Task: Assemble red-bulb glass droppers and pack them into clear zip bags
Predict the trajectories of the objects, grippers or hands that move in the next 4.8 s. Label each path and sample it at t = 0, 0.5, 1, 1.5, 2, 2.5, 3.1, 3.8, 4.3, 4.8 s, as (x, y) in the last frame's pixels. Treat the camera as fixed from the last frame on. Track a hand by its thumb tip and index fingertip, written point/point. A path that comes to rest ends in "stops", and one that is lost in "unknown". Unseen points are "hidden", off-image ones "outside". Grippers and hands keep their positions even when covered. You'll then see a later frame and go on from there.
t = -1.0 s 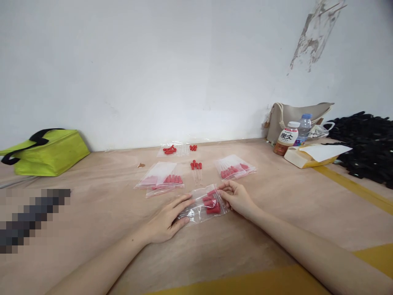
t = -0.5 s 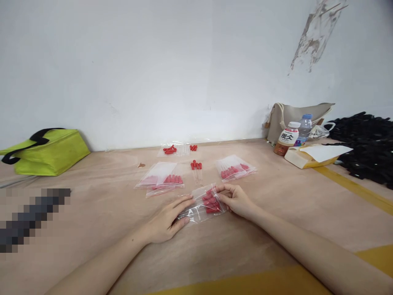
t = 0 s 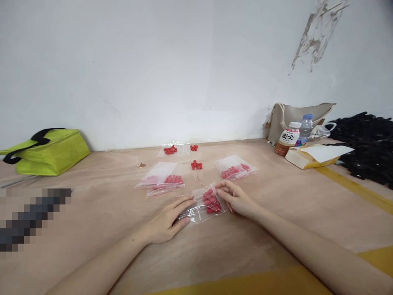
clear zip bag of red-bulb droppers: (204, 203) (204, 204) (205, 203) (205, 203) (205, 203) (206, 204) (204, 203) (206, 203) (214, 185) (220, 171)
small bunch of red-bulb glass droppers: (200, 170) (200, 170) (215, 162) (228, 181) (235, 180) (224, 192) (214, 194) (234, 179) (237, 180) (241, 180)
left hand: (188, 219)/(197, 202) (189, 220)/(200, 207) (189, 219)/(200, 207) (188, 219)/(201, 207) (189, 219)/(201, 206) (189, 219)/(201, 207) (189, 220)/(201, 206) (188, 219)/(201, 209) (175, 196)/(178, 183) (163, 187)/(162, 180)
right hand: (218, 191)/(217, 189) (203, 169)/(204, 165) (214, 161)/(212, 155) (229, 178)/(236, 172) (236, 175)/(242, 168) (223, 202)/(222, 199) (213, 204)/(215, 201) (222, 181)/(225, 182) unknown

